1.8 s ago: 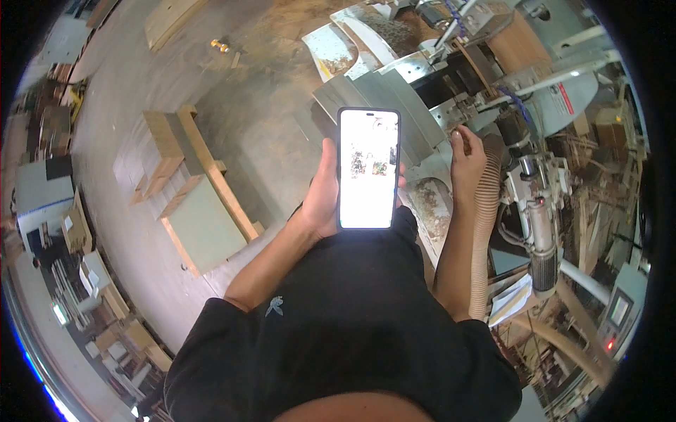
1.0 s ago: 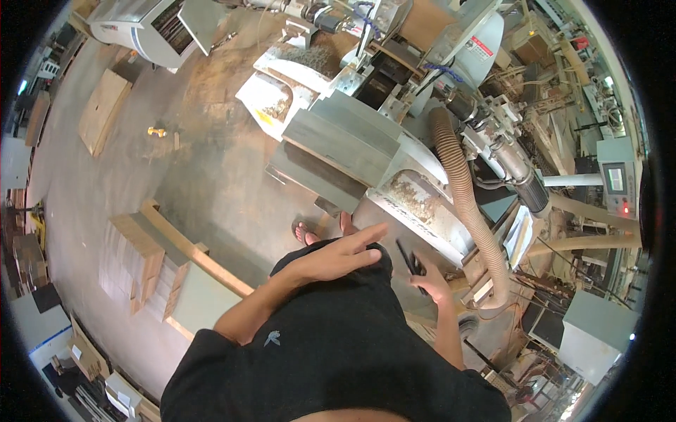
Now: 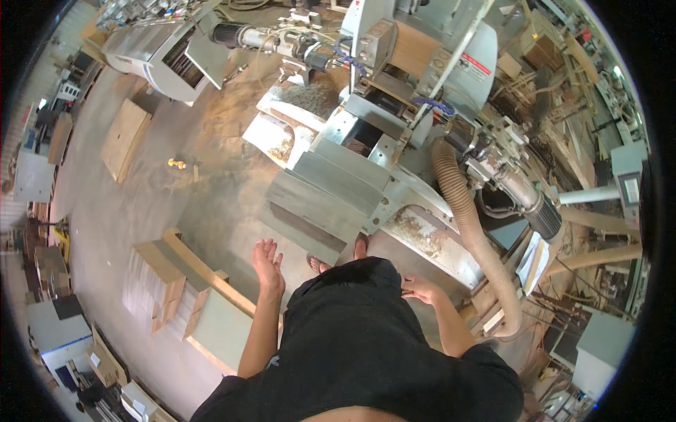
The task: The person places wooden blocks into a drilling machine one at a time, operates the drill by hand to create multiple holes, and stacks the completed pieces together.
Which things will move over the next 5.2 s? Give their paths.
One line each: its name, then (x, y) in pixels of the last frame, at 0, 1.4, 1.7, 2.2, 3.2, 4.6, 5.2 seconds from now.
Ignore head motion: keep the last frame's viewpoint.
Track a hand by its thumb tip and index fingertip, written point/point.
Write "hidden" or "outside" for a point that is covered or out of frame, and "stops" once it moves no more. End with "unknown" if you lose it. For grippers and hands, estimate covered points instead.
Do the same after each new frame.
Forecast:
bundle of grey wooden blocks: (302, 229) (302, 229) (299, 229) (291, 230) (221, 265) outside (430, 18)
left hand: (258, 241)/(264, 238) (287, 230)/(299, 225) (295, 226)/(300, 225) (291, 225)/(297, 224) (199, 287)/(210, 264) outside outside/(414, 8)
right hand: (399, 284)/(398, 284) (365, 152)/(364, 146) (399, 214)/(397, 217) (325, 278)/(321, 262) (379, 118)/(382, 103) (358, 174)/(358, 154) (376, 157)/(377, 141)

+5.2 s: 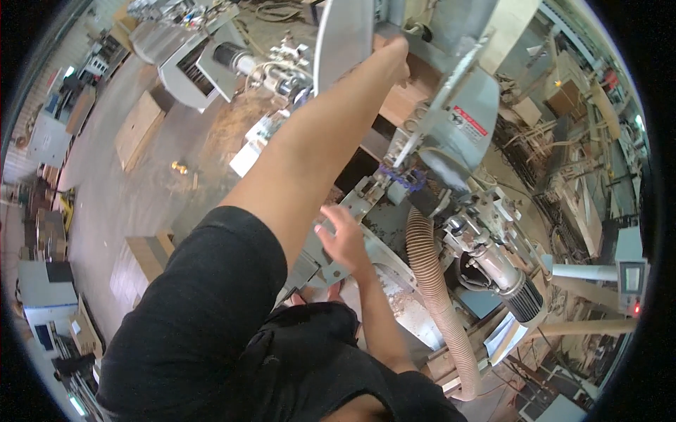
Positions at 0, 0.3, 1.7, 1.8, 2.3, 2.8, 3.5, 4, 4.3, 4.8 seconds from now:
bundle of grey wooden blocks: (414, 63) (383, 60) hidden hidden hidden hidden hidden hidden hidden hidden
bundle of grey wooden blocks: (251, 273) (251, 273) (263, 270) (266, 271) (187, 286) (393, 15) (424, 44) (384, 49) hidden hidden
grey wooden block: hidden hidden hidden hidden hidden hidden hidden (363, 145) (336, 154) (337, 176)
left hand: (402, 28)/(404, 48) (263, 14)/(276, 19) (259, 262)/(268, 268) (261, 258)/(268, 265) (169, 272)/(188, 265) outside (388, 55)/(398, 48) (271, 30)/(278, 14) (148, 240)/(157, 238) (243, 270)/(259, 271)
right hand: (321, 226)/(326, 208) (338, 191)/(343, 180) (319, 198)/(316, 191) (317, 203)/(317, 196) (337, 211)/(343, 197) (330, 245)/(337, 232) (331, 249)/(338, 235) (338, 190)/(345, 176) (344, 170)/(353, 152) (344, 168)/(347, 162)

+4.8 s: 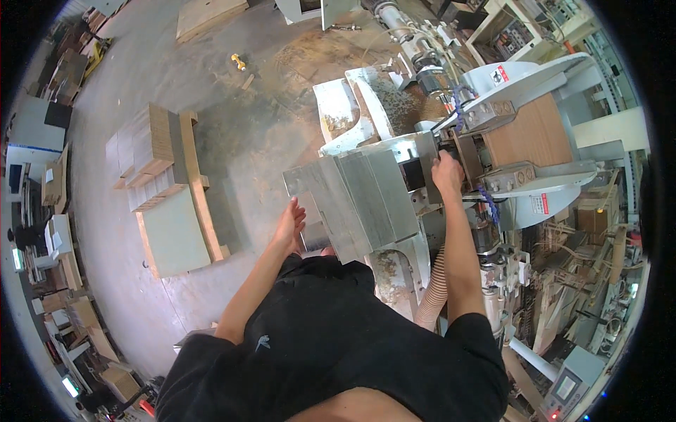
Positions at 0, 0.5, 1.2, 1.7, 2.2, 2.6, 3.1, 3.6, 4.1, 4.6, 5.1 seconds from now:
bundle of grey wooden blocks: (325, 211) (332, 207) (319, 208) (468, 154) (596, 112) (571, 117) (576, 138) hidden hidden hidden hidden
bundle of grey wooden blocks: hidden hidden hidden hidden hidden hidden (325, 208) (325, 208) (340, 210) (321, 216) (317, 213)
grey wooden block: (429, 166) (393, 194) hidden hidden hidden hidden hidden hidden hidden hidden hidden
grey wooden block: hidden hidden hidden hidden hidden hidden (446, 170) (427, 158) hidden hidden hidden
stack of drilled grey blocks: (376, 197) (376, 197) (376, 197) (376, 197) (376, 197) (376, 197) (376, 197) (376, 197) (384, 199) (371, 206) (357, 209)
left hand: (293, 198)/(298, 205) (307, 191)/(331, 191) (323, 200)/(328, 199) (470, 120)/(472, 129) (610, 103)/(610, 118) (585, 116)/(581, 127) (402, 20)/outside (297, 191)/(316, 201) (314, 190)/(330, 191) (295, 191)/(314, 193) (303, 200)/(315, 205)
right hand: (437, 163)/(442, 160) (410, 180)/(414, 170) (327, 241)/(340, 220) (444, 254)/(448, 242) (421, 272)/(423, 264) (430, 265)/(432, 259) (440, 216)/(444, 209) (433, 163)/(437, 160) (402, 175)/(399, 174) (387, 180)/(387, 179) (373, 269)/(367, 266)

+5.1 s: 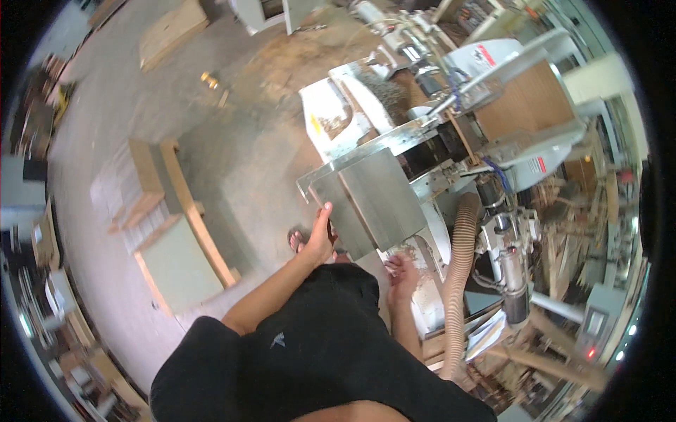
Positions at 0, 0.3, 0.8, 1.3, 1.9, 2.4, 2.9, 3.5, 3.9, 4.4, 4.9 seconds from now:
bundle of grey wooden blocks: (340, 214) (336, 209) (312, 212) (410, 129) (579, 100) (579, 86) (569, 83) (577, 99) hidden hidden hidden
bundle of grey wooden blocks: hidden hidden (345, 215) (345, 215) (345, 215) (345, 215) (345, 215) (345, 215) (334, 210) (312, 203) (559, 112)
grey wooden block: hidden hidden hidden (444, 142) (423, 164) (403, 184) (401, 181) (398, 179) hidden hidden hidden
left hand: (324, 205)/(332, 207) (331, 199)/(337, 201) (309, 205)/(320, 206) (384, 110)/(392, 112) (589, 84)/(592, 95) (588, 65)/(586, 72) (576, 57)/(569, 65) (356, 25)/(342, 20) (330, 196)/(324, 204) (331, 227)/(302, 199) (569, 72)/(560, 83)
right hand: (406, 256)/(399, 254) (353, 246)/(350, 244) (361, 274)/(357, 266) (442, 156)/(451, 148) (430, 154)/(433, 153) (413, 193)/(416, 191) (419, 204)/(418, 195) (409, 168)/(408, 161) (408, 175)/(406, 168) (431, 207)/(434, 198) (418, 194)/(422, 186)

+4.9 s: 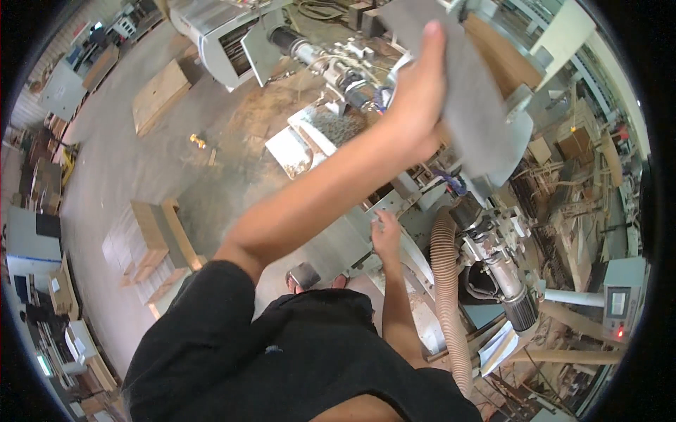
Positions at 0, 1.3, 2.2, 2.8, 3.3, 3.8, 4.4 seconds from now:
bundle of grey wooden blocks: (456, 84) (501, 36) (499, 30) (507, 36) (507, 36) hidden hidden
grey wooden block: hidden hidden hidden (365, 181) (365, 195) hidden hidden
grey wooden block: hidden hidden hidden hidden (387, 167) (382, 159) (364, 210)
left hand: (433, 28)/(455, 50) outside/(466, 28) (428, 37)/(416, 31) (214, 253)/(225, 251) (251, 263)/(261, 262) (274, 248)/(282, 250) (289, 237)/(308, 237)
right hand: (373, 221)/(376, 212) (555, 53)/(538, 62) (526, 41)/(531, 34) (366, 185)/(374, 170) (367, 194)/(365, 188) (392, 170)/(398, 160) (357, 190)/(355, 194)

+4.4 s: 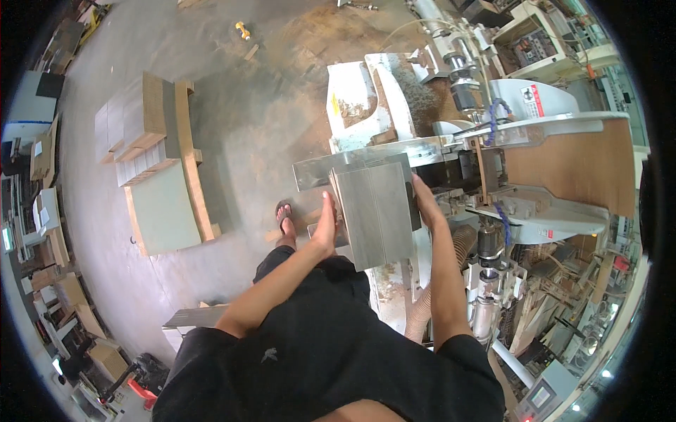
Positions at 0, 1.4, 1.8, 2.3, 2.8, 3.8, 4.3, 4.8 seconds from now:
grey wooden block: hidden hidden hidden (437, 175) (437, 175) (437, 175) (424, 176) (392, 193)
stack of drilled grey blocks: (374, 213) (351, 232) (351, 230) (342, 218) (348, 216) (342, 212) stops
left hand: (326, 191)/(339, 194) (353, 163)/(354, 168) (356, 160)/(358, 169) (279, 209)/(288, 198) (306, 214)/(321, 205) (263, 237)/(277, 230) (264, 279)/(269, 281) (256, 267)/(261, 269)
right hand: (415, 175)/(406, 173) (408, 286)/(386, 264) (406, 283)/(384, 261) (432, 218)/(420, 207) (398, 195)/(385, 191) (410, 201)/(415, 190) (417, 181)/(433, 169) (393, 182)/(401, 174)

